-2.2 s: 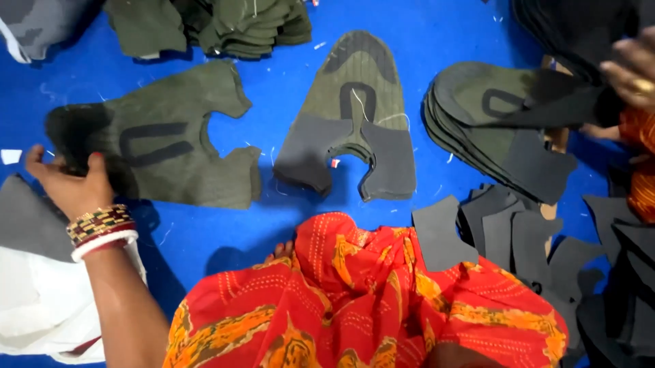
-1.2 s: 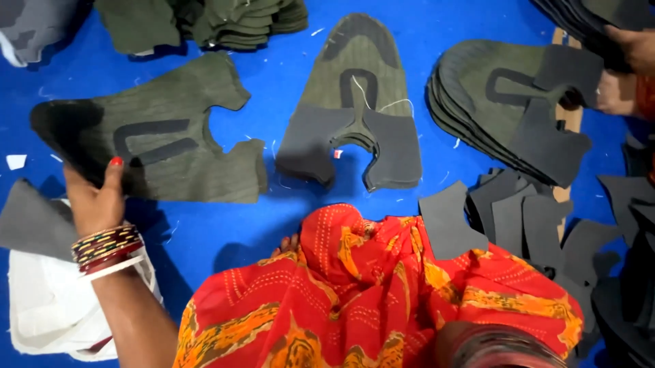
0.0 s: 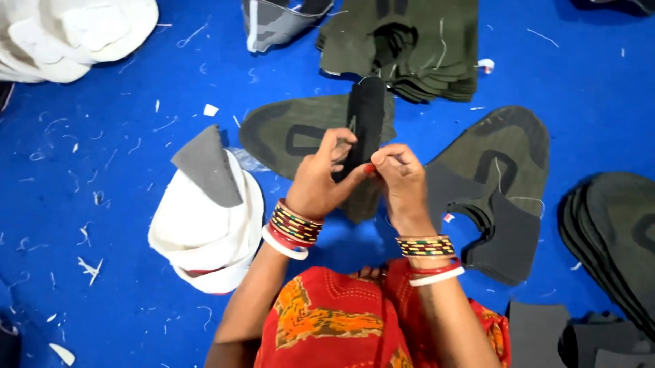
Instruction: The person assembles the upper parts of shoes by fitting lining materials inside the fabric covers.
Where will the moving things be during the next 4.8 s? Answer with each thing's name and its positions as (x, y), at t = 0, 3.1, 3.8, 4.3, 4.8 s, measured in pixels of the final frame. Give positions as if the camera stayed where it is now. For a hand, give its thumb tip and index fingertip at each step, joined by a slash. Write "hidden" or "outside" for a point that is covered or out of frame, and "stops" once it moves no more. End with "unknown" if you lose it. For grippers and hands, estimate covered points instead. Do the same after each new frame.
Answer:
olive green shoe upper: (364, 123) outside outside outside (524, 233)
right hand: (381, 157)/(381, 151) outside outside outside (588, 283)/(526, 265)

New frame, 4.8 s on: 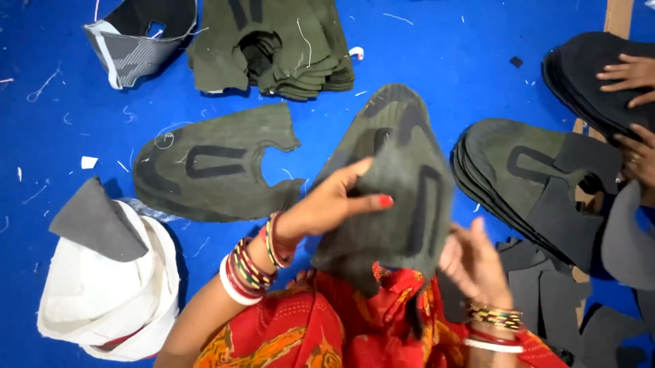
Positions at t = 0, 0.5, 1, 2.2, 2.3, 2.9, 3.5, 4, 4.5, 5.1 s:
olive green shoe upper: (399, 194) (428, 121) (384, 152) (390, 152) stops
dark grey lining piece: (452, 275) (452, 275) (452, 275) (452, 275) (452, 275) (480, 227) (416, 199) (415, 200) (412, 200) (420, 203)
left hand: (387, 204)/(401, 171) (360, 141)/(362, 98) (341, 157)/(339, 154) (407, 314)/(426, 275) (390, 327)/(407, 313) (403, 253)/(403, 248) (389, 235)/(390, 206) (389, 235)/(389, 220) (388, 234)/(389, 221) (384, 228)/(384, 211)
right hand: (473, 219)/(430, 219) (464, 158)/(482, 142) (420, 170)/(428, 169) (482, 286)/(482, 272) (494, 284)/(486, 276) (499, 255)/(509, 242) (437, 218)/(443, 207) (436, 218)/(441, 208) (437, 217)/(442, 206) (384, 190)/(407, 160)

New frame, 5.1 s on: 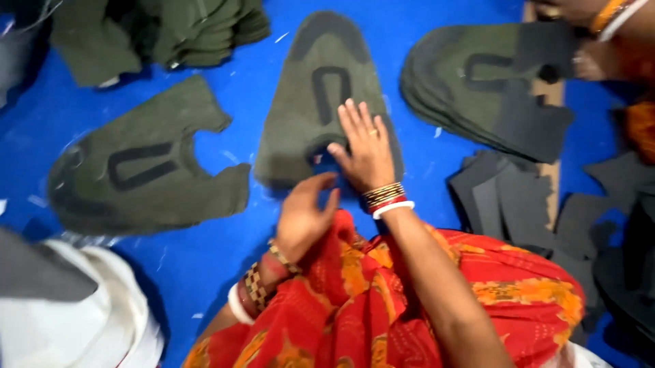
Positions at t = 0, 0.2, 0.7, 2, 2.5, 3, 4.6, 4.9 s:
dark grey lining piece: hidden hidden (471, 179) (285, 157) (284, 158) (285, 156) (221, 207) (221, 207)
left hand: (338, 190)/(333, 172) (328, 183)/(326, 170) (334, 192)/(333, 176) (264, 160)/(260, 149) (265, 159)/(261, 149) (270, 159)/(257, 144) (92, 197)/(44, 169) (96, 203)/(60, 175)
right hand: (330, 147)/(345, 107) (365, 163)/(394, 124) (464, 191)/(477, 191) (318, 183)/(317, 183) (321, 183)/(318, 184) (316, 179)/(323, 184) (109, 179)/(128, 179) (118, 169)/(123, 167)

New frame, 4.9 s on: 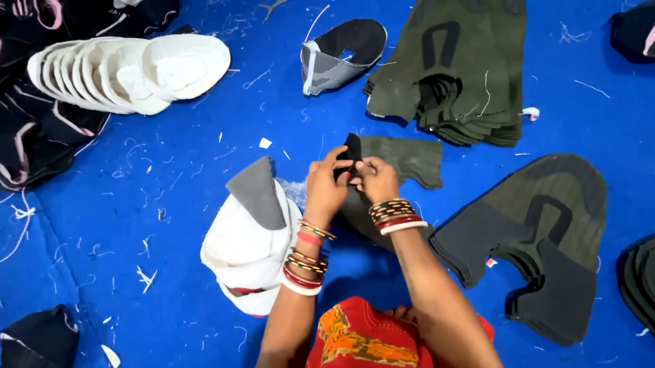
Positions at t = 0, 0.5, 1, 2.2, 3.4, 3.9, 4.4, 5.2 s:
olive green shoe upper: (379, 164) (480, 162) outside (565, 216) (564, 230) stops
olive green shoe upper: hidden (333, 184) (355, 188) stops
dark grey lining piece: hidden hidden hidden hidden outside (535, 230) (488, 235) (488, 238)
left hand: (344, 175)/(346, 148) (272, 173)/(273, 157) (362, 157)/(336, 123) (500, 208)/(507, 172) (509, 259)/(527, 237) (489, 239)/(490, 227) (453, 229)/(451, 221) (523, 276)/(538, 230)
right hand: (359, 163)/(358, 162) (576, 170)/(573, 171) outside (618, 270)/(632, 254) outside (520, 274)/(526, 267) (487, 269)/(487, 265) (608, 344)/(622, 348)

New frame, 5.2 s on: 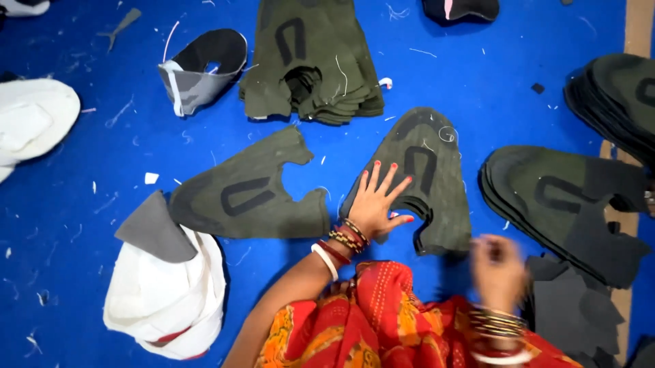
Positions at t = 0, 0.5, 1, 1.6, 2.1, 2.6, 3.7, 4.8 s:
olive green shoe upper: (249, 194) (249, 194) (249, 194) (249, 194) (249, 194) (249, 194) (255, 196) (298, 203)
dark grey lining piece: hidden (559, 304) (563, 310) (612, 278) (442, 214) (441, 214) (442, 227) (442, 227)
left hand: (411, 218)/(409, 177) (355, 191)/(361, 179) (395, 210)/(408, 197) (413, 240)/(418, 224) (416, 246)/(417, 219) (419, 247)/(419, 231) (222, 180)/(199, 168) (257, 197)/(249, 172)
right hand: (480, 245)/(489, 245) (562, 326)/(585, 323) (525, 321)/(565, 313) (601, 314)/(616, 307) (460, 235)/(466, 229) (459, 233)/(466, 227) (408, 217)/(423, 188) (330, 201)/(320, 194)

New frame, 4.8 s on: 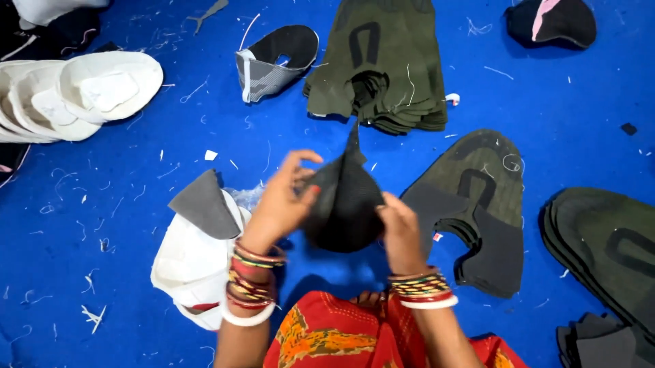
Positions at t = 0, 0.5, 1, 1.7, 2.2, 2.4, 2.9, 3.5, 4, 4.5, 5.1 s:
olive green shoe upper: (350, 202) (614, 166) (557, 213) (465, 291) (513, 183) (479, 201) (472, 195) stops
olive green shoe upper: (319, 199) (271, 158) (289, 157) stops
dark grey lining piece: hidden hidden hidden hidden hidden hidden hidden outside outside (514, 257) (504, 249)
left hand: (313, 189)/(311, 163) (221, 172)/(230, 164) (248, 165)/(238, 157) (470, 263)/(488, 231) (462, 183)/(463, 144) (454, 194)/(450, 156) (381, 183)/(388, 175) (447, 251)/(458, 248) (456, 273)/(469, 271) (469, 288)/(477, 253) (471, 280)/(478, 254)
right hand: (382, 207)/(373, 198) outside unknown

